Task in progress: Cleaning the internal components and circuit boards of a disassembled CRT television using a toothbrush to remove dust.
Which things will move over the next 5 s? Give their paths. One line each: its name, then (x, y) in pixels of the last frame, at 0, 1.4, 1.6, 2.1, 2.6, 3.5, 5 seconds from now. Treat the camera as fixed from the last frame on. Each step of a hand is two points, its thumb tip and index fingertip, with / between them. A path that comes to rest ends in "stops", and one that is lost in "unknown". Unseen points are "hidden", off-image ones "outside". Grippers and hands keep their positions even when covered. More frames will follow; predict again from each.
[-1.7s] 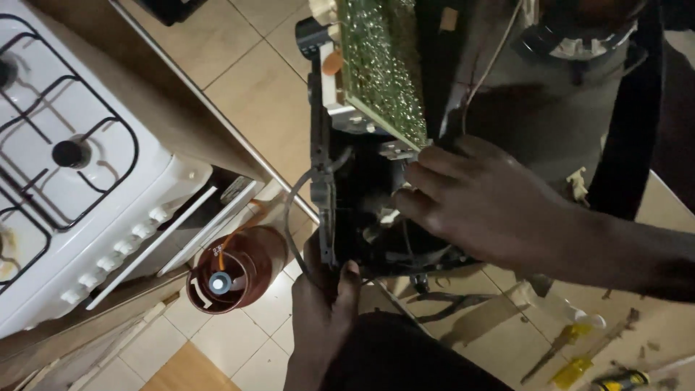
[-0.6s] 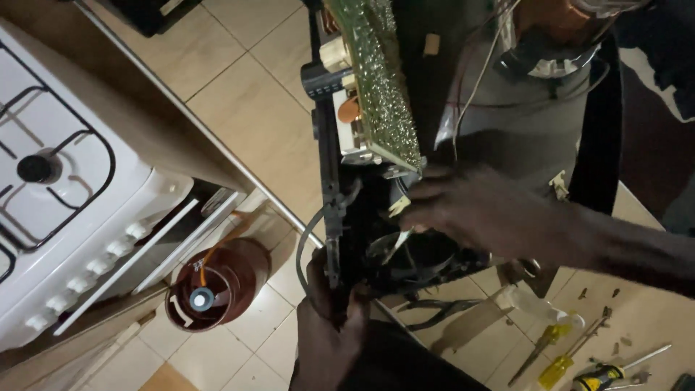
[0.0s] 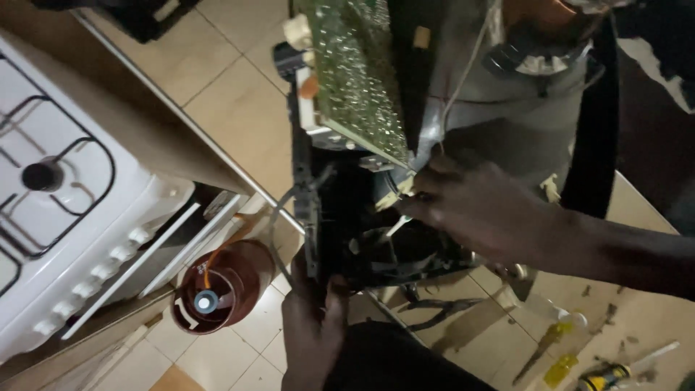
white and green toothbrush: (408, 217) (411, 218) (391, 223) (432, 212) (414, 201) (410, 216) (393, 218)
left hand: (338, 286)/(327, 248) (342, 287)/(325, 246) (344, 289)/(325, 247) (353, 285)/(328, 244) (339, 286)/(311, 242) (333, 286)/(315, 246) (341, 286)/(329, 259)
right hand: (454, 222)/(409, 202) (449, 205)/(409, 192) (427, 207)/(402, 200) (456, 203)/(428, 193) (468, 210)/(420, 184) (458, 206)/(415, 196) (430, 216)/(413, 201)

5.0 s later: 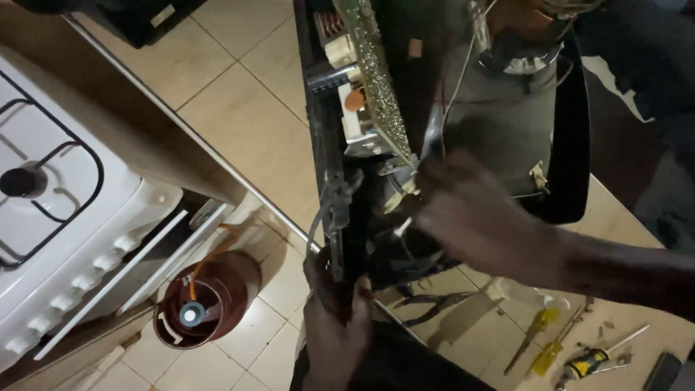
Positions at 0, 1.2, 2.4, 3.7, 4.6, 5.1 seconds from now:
white and green toothbrush: (407, 225) hidden (436, 211) (449, 235) (500, 225) (540, 257)
left hand: (362, 291)/(349, 266) (365, 292)/(341, 253) (355, 300)/(324, 260) (375, 293)/(357, 265) (372, 329)/(322, 287) (483, 290)/(475, 263)
right hand: (443, 221)/(426, 208) (451, 221)/(463, 223) (454, 200)/(455, 204) (466, 254)/(460, 252) (528, 232)/(517, 225) (574, 269)/(557, 258)

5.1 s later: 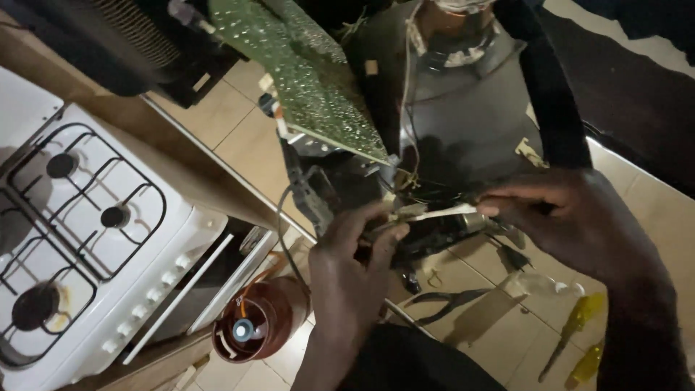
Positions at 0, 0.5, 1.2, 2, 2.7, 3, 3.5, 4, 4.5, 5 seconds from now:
white and green toothbrush: (465, 209) (492, 219) (540, 226) (559, 228) (544, 276) (499, 297) (457, 271) (440, 261) (440, 251) (486, 270)
left hand: (398, 233)/(385, 210) (295, 235)/(303, 238) (277, 232)/(262, 200) (295, 266)/(289, 228) (331, 337)/(313, 314) (376, 351)/(372, 330) (396, 270)/(388, 222) (395, 264)/(387, 220) (393, 263)/(389, 219) (399, 269)/(393, 216)
right hand: (491, 212)/(482, 208) (518, 234)/(512, 218) (563, 248)/(562, 239) (561, 254)/(569, 243) (564, 299)/(560, 286) (515, 319)/(508, 297) (472, 290)/(465, 272) (450, 280)/(445, 259) (453, 280)/(450, 264) (496, 294)/(492, 271)

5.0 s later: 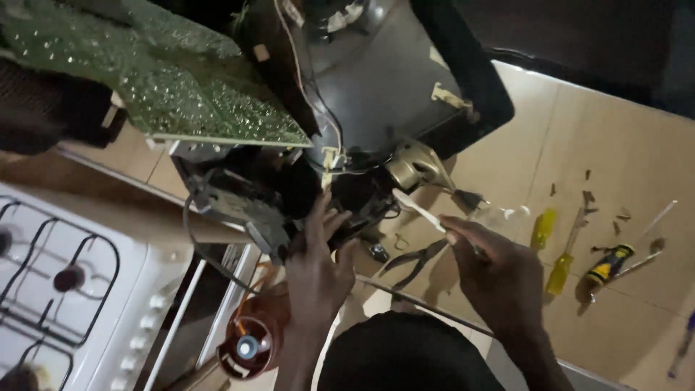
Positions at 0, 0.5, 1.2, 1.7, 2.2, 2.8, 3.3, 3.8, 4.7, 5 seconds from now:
white and green toothbrush: (434, 222) (431, 216) (404, 226) (390, 212) (384, 232) (412, 212) (417, 232) (447, 234) (367, 236) (348, 239)
left hand: (351, 247)/(323, 194) (356, 239)/(330, 194) (354, 239)/(328, 193) (351, 239)/(328, 196) (356, 241)/(322, 191) (351, 250)/(309, 200) (336, 256)/(308, 221) (311, 324)/(267, 300) (302, 268)/(294, 258) (306, 268)/(282, 246)
right hand: (449, 244)/(440, 221) (442, 237)/(430, 227) (422, 242)/(413, 225) (404, 228)/(396, 219) (406, 240)/(401, 228) (427, 239)/(426, 220) (432, 257)/(429, 238) (466, 243)/(466, 236) (393, 238)/(379, 228) (376, 240)/(368, 229)

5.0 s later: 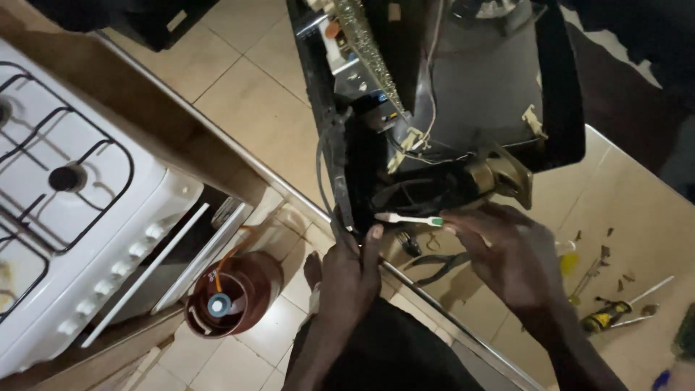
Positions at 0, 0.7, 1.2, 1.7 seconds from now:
white and green toothbrush: (430, 220) (441, 153) (406, 192) (392, 162)
left hand: (375, 236)/(340, 207) (370, 239)/(341, 211) (374, 243)/(357, 222) (377, 243)/(338, 198)
right hand: (465, 229)/(453, 216) (470, 167)/(462, 166) (433, 186)/(424, 186) (424, 143)/(409, 146)

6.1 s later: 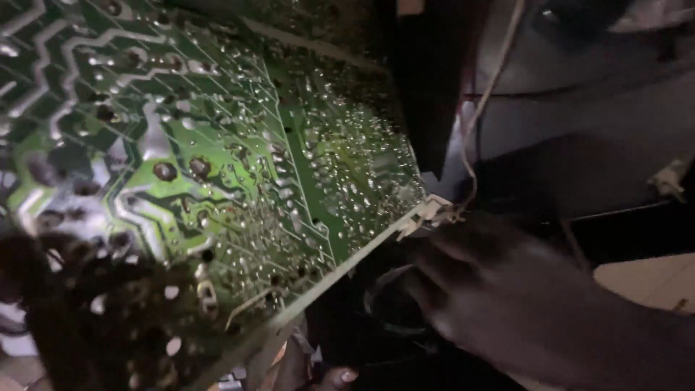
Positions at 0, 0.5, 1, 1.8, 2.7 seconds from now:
white and green toothbrush: hidden (413, 287) (408, 283) hidden (462, 256)
right hand: (452, 286)/(441, 266) (485, 298)/(444, 272) (501, 314)/(429, 273) (448, 291)/(430, 276) (545, 308)/(501, 266)

